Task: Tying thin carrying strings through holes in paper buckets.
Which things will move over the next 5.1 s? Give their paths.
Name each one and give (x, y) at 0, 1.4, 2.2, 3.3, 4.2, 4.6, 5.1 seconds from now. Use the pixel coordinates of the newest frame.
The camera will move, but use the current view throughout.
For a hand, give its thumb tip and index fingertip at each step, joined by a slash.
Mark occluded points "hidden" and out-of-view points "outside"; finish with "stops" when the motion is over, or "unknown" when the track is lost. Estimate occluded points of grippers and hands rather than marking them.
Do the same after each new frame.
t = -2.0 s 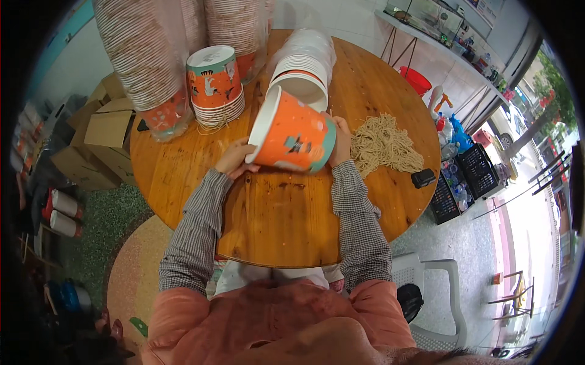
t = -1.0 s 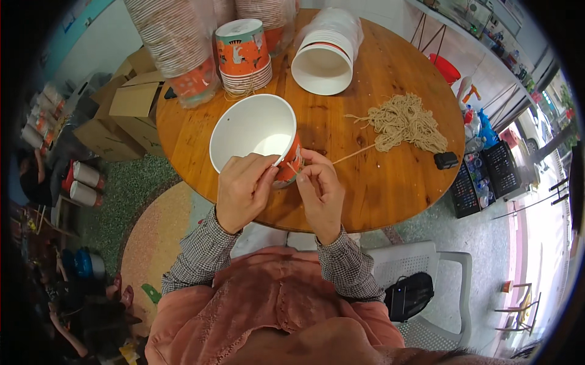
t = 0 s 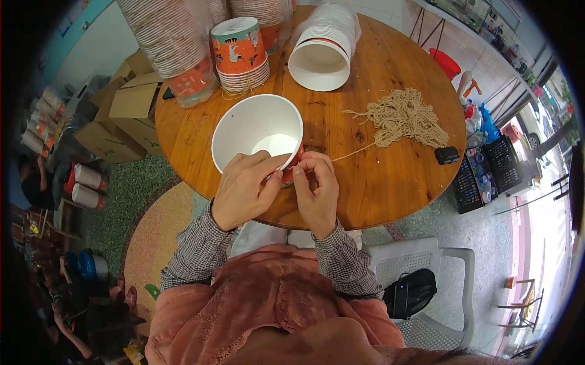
orange paper bucket: (260, 140) (265, 141) (264, 143) (267, 162) stops
thin tan string: (334, 161) (335, 163) (335, 163) (290, 184) (320, 159) (344, 161) (302, 217)
left hand: (276, 174)/(287, 157) (278, 170)/(286, 137) (277, 168)/(287, 139) (273, 154)/(278, 142) (286, 165)/(289, 165) (286, 160)/(291, 164) (288, 160)/(294, 166)
right hand: (298, 169)/(301, 166) (295, 172)/(299, 167) (307, 169)/(313, 159) (287, 151)/(284, 142) (330, 132)/(339, 131) (355, 150)/(354, 137) (312, 169)/(313, 150)

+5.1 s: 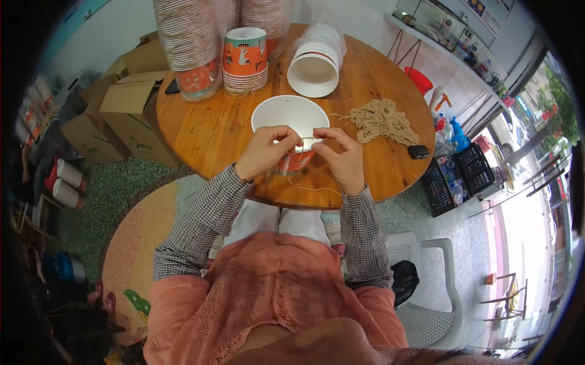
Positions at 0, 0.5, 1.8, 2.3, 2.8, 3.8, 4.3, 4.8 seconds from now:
thin tan string: (306, 187) (301, 185) (306, 171) (307, 174) stops
left hand: (297, 138)/(300, 145) (297, 137)/(298, 141) (299, 139)/(300, 144) (295, 138)/(298, 140) (292, 141)/(292, 138) (296, 144)/(299, 143) (295, 135)/(300, 137) (293, 131)/(296, 134)
right hand: (317, 146)/(318, 131) (312, 134)/(315, 133) (304, 134)/(306, 135) (302, 143)/(302, 138) (303, 145)/(305, 140) (302, 141)/(307, 132) (306, 144)/(311, 133) (307, 150)/(305, 133)

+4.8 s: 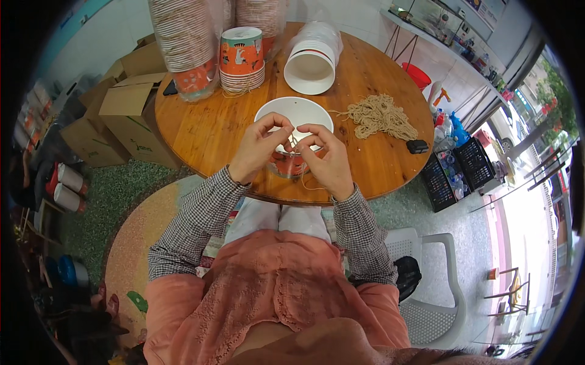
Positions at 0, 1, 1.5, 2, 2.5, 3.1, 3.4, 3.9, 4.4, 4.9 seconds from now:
orange paper bucket: (293, 132) (293, 132) (293, 132) (293, 132) (293, 132) (293, 132) (293, 132) (293, 132) (295, 144) (301, 148)
thin tan string: (303, 173) (304, 174) (301, 173) (308, 172) (303, 173) (298, 173) (301, 171) (292, 181) (320, 114) (332, 117)
left hand: (291, 127)/(294, 130) (291, 138)/(292, 138) (292, 137)/(294, 137) (292, 141)/(295, 135) (293, 143)/(295, 137) (290, 148)/(294, 141) (297, 144)/(300, 140) (295, 139)/(297, 141) (291, 156)/(290, 153) (303, 165)/(300, 162)
right hand: (305, 147)/(302, 130) (307, 138)/(309, 135) (305, 144)/(308, 141) (309, 140)/(309, 138) (308, 141)/(308, 141) (310, 143)/(311, 140) (310, 138)/(311, 135) (307, 142)/(305, 145) (339, 108)/(335, 114) (358, 112)/(352, 117)

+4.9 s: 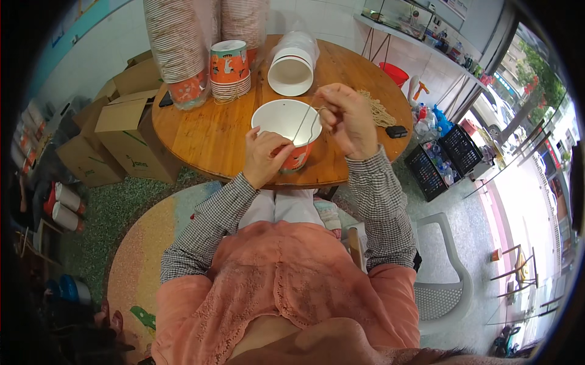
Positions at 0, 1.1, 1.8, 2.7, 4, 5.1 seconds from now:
orange paper bucket: (287, 132) (274, 127) (274, 127) (274, 123) (288, 141) (284, 141)
thin tan string: (311, 105) (280, 163) (268, 158) (272, 129) (281, 127) (275, 129)
left hand: (290, 147)/(288, 145) (282, 196)/(281, 197) (275, 192)/(272, 196) (309, 140)/(316, 124) (283, 159)/(286, 155) (284, 155)/(289, 151)
right hand: (328, 89)/(323, 94) (308, 172)/(302, 165) (286, 196)/(286, 192) (380, 41)/(373, 38) (304, 158)/(304, 154) (295, 162)/(299, 159)

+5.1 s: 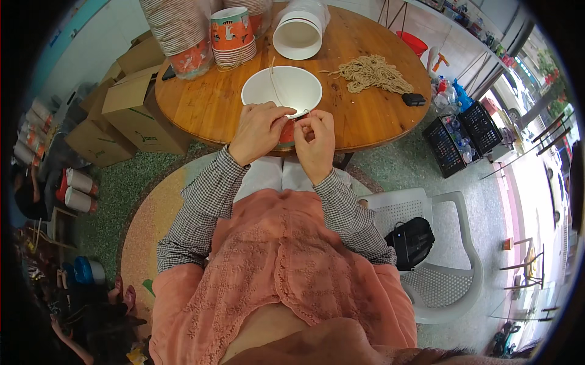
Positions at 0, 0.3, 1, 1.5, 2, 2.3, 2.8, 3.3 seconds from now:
thin tan string: (276, 91) (273, 89) (268, 84) (269, 81) (279, 81) (293, 80) (280, 82) (281, 83)
left hand: (285, 119)/(291, 115) (285, 118)/(288, 115) (285, 110)/(282, 108) (288, 109)/(286, 96) (296, 110)/(292, 108) (292, 109)/(291, 108) stops
right hand: (299, 126)/(303, 123) (298, 127)/(301, 124) (294, 107)/(295, 104) (298, 102)/(299, 97) (303, 101)/(301, 100) (311, 94)/(305, 96) (314, 109)/(312, 100) (308, 101)/(307, 101)

